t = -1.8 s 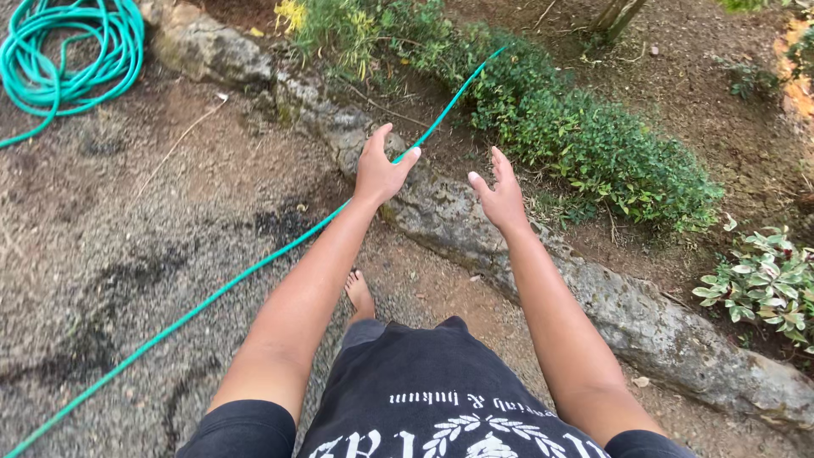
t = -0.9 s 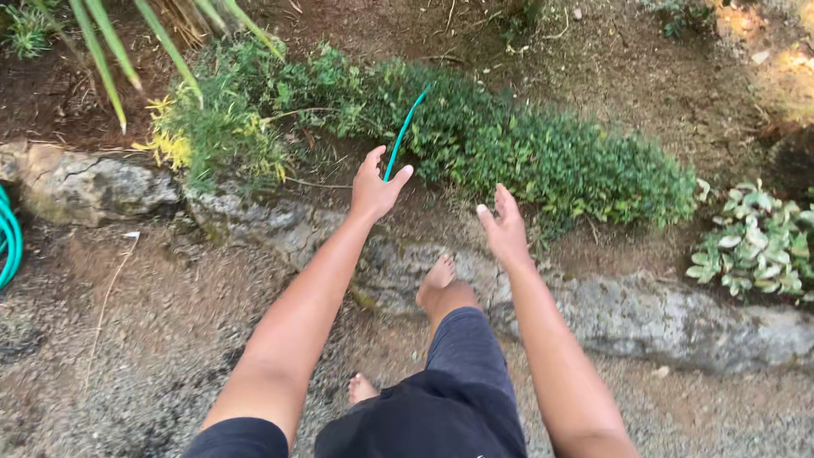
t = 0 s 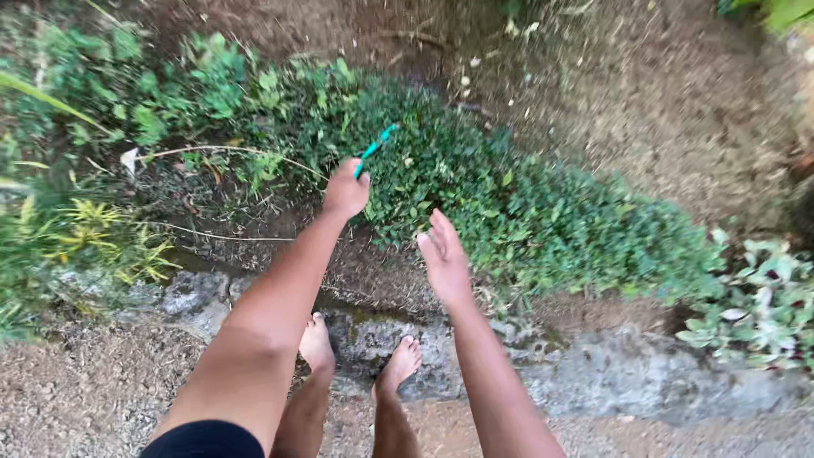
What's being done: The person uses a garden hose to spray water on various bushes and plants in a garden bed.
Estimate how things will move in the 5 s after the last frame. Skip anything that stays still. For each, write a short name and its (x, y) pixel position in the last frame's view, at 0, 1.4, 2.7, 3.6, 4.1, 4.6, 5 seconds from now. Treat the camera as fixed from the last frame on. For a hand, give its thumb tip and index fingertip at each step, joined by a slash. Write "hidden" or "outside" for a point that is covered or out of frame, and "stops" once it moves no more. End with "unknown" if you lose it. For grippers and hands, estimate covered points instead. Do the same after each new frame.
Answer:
green garden hose: (369, 153) (412, 289) (369, 259) (375, 457) (376, 446) (384, 407) (340, 429)
left hand: (366, 175)/(356, 160) (400, 326)/(386, 357) (367, 282)/(371, 325) (407, 236)/(418, 227) (412, 232)/(420, 225) (373, 240)/(388, 235) (365, 340)/(372, 305)
right hand: (421, 236)/(436, 209) (437, 192)/(446, 216) (398, 199)/(359, 218) (350, 349)/(344, 330) (356, 344)/(346, 330) (376, 312)/(372, 305) (374, 301)/(374, 304)

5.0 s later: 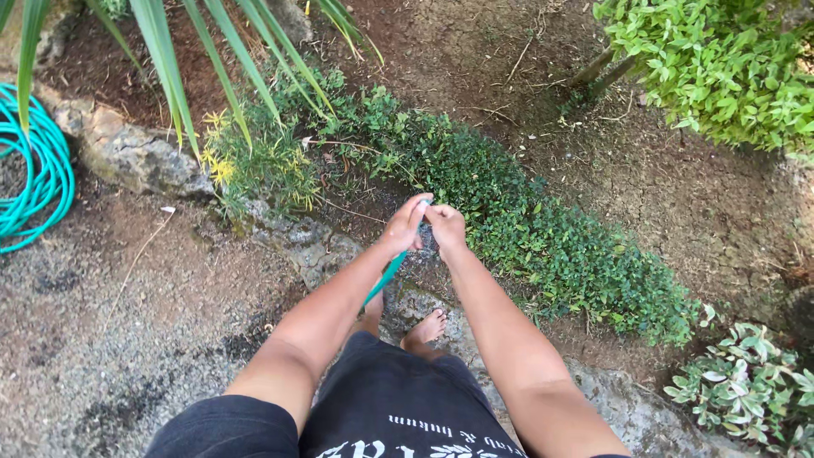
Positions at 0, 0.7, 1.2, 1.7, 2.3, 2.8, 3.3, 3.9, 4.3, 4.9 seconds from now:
green garden hose: (393, 267) (373, 301) (353, 361) (348, 416) outside (273, 416) (264, 409) (275, 401) (286, 408) (290, 391)
left hand: (422, 208)/(428, 199) (361, 230)/(364, 226) (332, 310)/(336, 305) (319, 349)/(325, 344) (313, 389)/(319, 382) (262, 353)/(268, 349) (256, 340)/(264, 334) (249, 337)/(252, 333) (258, 344)/(260, 340) (266, 326)/(269, 322)
right hand: (427, 206)/(425, 211) (384, 262)/(365, 288) (366, 350)/(361, 380) (355, 412)/(356, 443) outside (269, 420)/(270, 441) (255, 410)/(255, 438) (263, 398)/(270, 427) (272, 409)/(280, 438) (274, 391)/(281, 420)

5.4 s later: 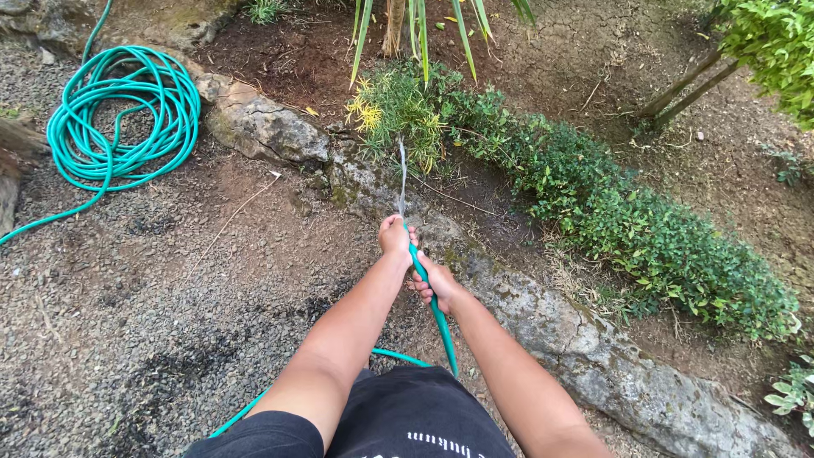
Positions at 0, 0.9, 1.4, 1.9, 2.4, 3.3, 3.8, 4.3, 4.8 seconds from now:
green garden hose: (420, 268) (426, 273) (436, 278) (434, 287) (412, 274) (403, 267) (423, 251) (453, 246) (463, 245)
left hand: (399, 217)/(400, 217) (403, 223)/(404, 223) (408, 228)/(409, 226) (404, 232)/(406, 232) (393, 221)/(394, 220) (391, 215)/(392, 215) (404, 194)/(407, 193) (431, 187)/(432, 187) (438, 187)/(440, 187)
right hand: (420, 252)/(421, 279) (428, 254)/(430, 282) (438, 262)/(442, 290) (435, 270)/(439, 299) (411, 258)/(413, 286) (403, 248)/(402, 275) (424, 231)/(425, 259) (457, 227)/(458, 256) (467, 224)/(467, 253)

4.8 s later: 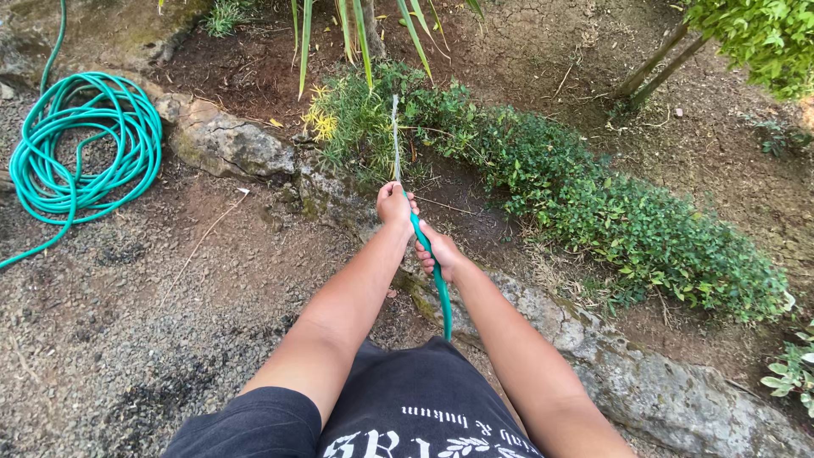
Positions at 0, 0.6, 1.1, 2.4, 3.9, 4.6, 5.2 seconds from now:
green garden hose: (424, 240) (395, 217) (390, 213) (425, 232) (390, 217) (385, 213) (402, 219)
left hand: (397, 184)/(399, 184) (374, 165)/(376, 165) (369, 161)/(371, 160) (417, 174)/(419, 175) (369, 157)/(372, 157) (363, 155)/(365, 155) (388, 160)/(390, 160)
right hand: (422, 220)/(424, 248) (393, 196)/(393, 222) (385, 190)/(386, 216) (426, 210)/(422, 236) (387, 193)/(387, 221) (381, 189)/(382, 217) (400, 194)/(399, 221)

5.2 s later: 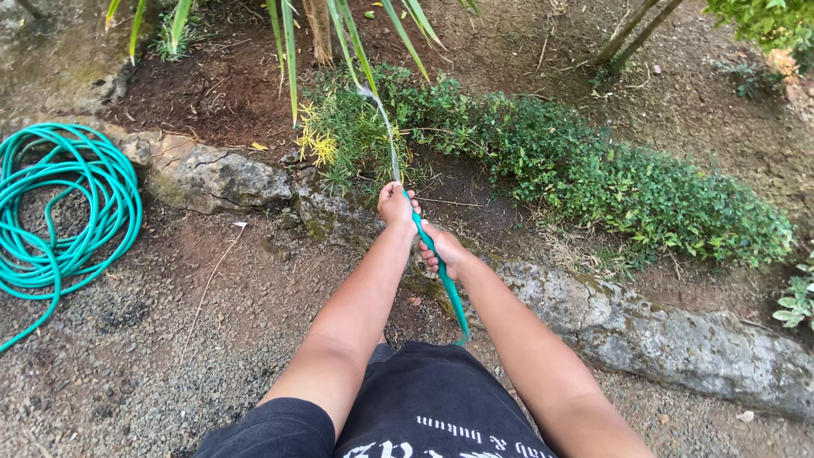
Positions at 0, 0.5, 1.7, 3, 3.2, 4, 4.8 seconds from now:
green garden hose: (427, 242) (450, 243) (454, 252) (447, 262) (448, 274) (436, 278) (430, 271)
left hand: (398, 184)/(400, 183) (427, 182)/(430, 182) (435, 193)/(437, 192) (426, 206)/(427, 206) (429, 218)/(431, 217) (411, 222)/(413, 221) (403, 215)/(405, 214)
right hand: (423, 219)/(428, 247) (449, 220)/(450, 248) (455, 231)/(455, 258) (447, 241)/(448, 269) (450, 254)/(450, 281) (435, 258)/(438, 285) (429, 250)/(432, 278)

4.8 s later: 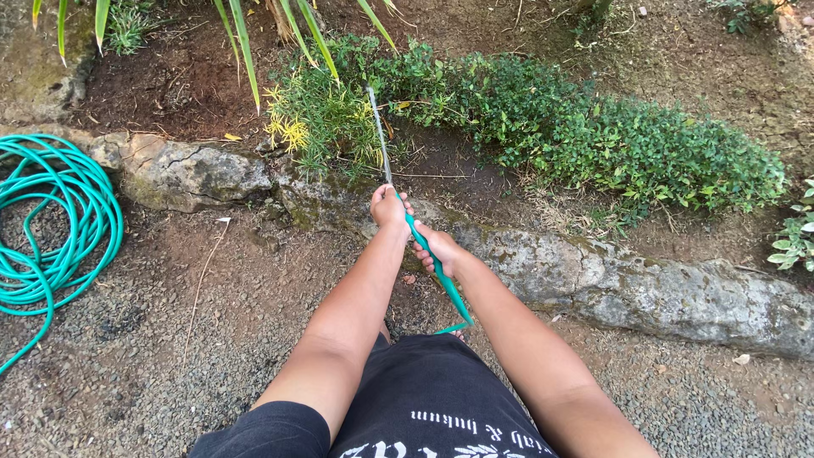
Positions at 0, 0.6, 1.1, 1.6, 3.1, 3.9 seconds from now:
green garden hose: (421, 240) (407, 230) (401, 241) (404, 254) (401, 249) (410, 235)
left hand: (390, 186)/(392, 185) (372, 177)/(374, 176) (363, 197)/(365, 196) (369, 214)/(371, 212) (366, 212)/(369, 211) (376, 183)/(378, 181)
right hand: (417, 220)/(422, 247) (401, 210)/(408, 236) (392, 224)/(402, 248) (393, 236)/(403, 258) (390, 231)/(401, 253) (400, 216)/(408, 242)

